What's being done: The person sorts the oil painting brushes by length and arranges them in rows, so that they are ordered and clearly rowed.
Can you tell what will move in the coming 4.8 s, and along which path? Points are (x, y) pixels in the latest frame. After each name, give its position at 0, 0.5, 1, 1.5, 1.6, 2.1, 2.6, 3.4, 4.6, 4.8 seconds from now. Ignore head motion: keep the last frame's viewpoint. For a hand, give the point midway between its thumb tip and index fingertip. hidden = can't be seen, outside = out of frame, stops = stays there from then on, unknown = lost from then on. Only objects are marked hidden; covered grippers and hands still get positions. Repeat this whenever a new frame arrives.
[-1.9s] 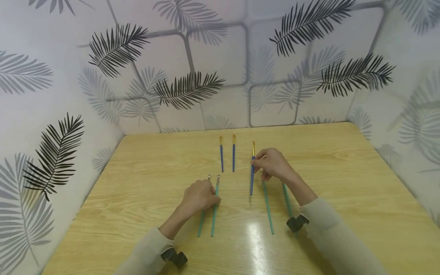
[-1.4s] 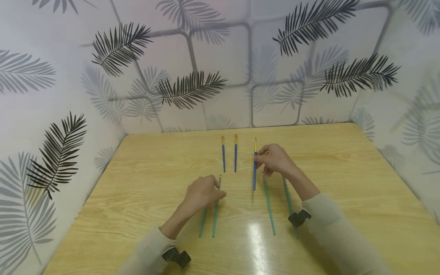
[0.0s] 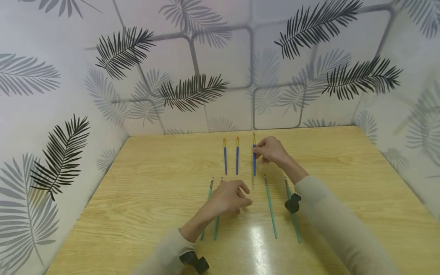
left hand: (249, 194) (256, 198) (259, 201) (262, 205) (262, 205) (261, 208) (259, 208) (259, 197) (266, 201) (266, 200)
right hand: (252, 150) (252, 150) (251, 152) (249, 153) (248, 154) (249, 154) (246, 153) (249, 147) (268, 155) (268, 155)

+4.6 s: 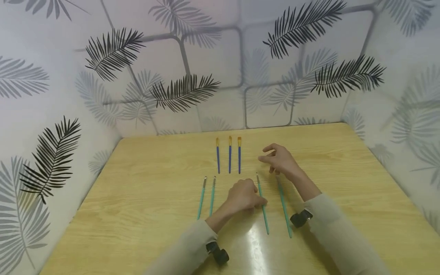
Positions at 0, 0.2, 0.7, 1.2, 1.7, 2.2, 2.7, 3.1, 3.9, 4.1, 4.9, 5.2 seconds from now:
long teal paintbrush: (263, 204) (263, 204) (261, 202) (262, 204) (259, 202) (250, 200) (244, 199) (241, 200) (230, 202) (229, 203) (224, 205) (224, 206)
left hand: (258, 198) (258, 197) (259, 197) (259, 196) (256, 197) (247, 191) (243, 185) (240, 184) (231, 190) (229, 192) (225, 200) (223, 201)
right hand: (259, 154) (260, 153) (258, 153) (264, 151) (267, 154) (270, 160) (273, 164) (275, 168) (278, 177) (278, 182) (277, 188) (277, 191)

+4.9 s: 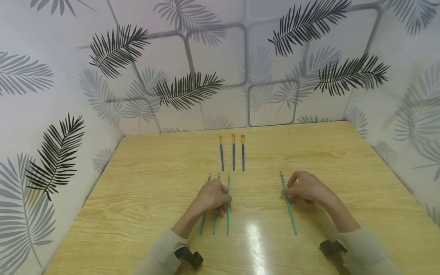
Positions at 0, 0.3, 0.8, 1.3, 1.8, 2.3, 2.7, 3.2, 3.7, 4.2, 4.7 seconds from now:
long teal paintbrush: (288, 202) (288, 202) (288, 202) (287, 203) (283, 201) (264, 205) (253, 206) (249, 205) (245, 204) (241, 204) (241, 203)
left hand: (229, 197) (227, 198) (226, 197) (224, 197) (224, 198) (223, 195) (220, 190) (221, 176) (210, 171) (204, 169) (201, 168)
right hand: (281, 186) (281, 188) (281, 191) (284, 194) (283, 191) (262, 194) (250, 195) (247, 192) (244, 193) stops

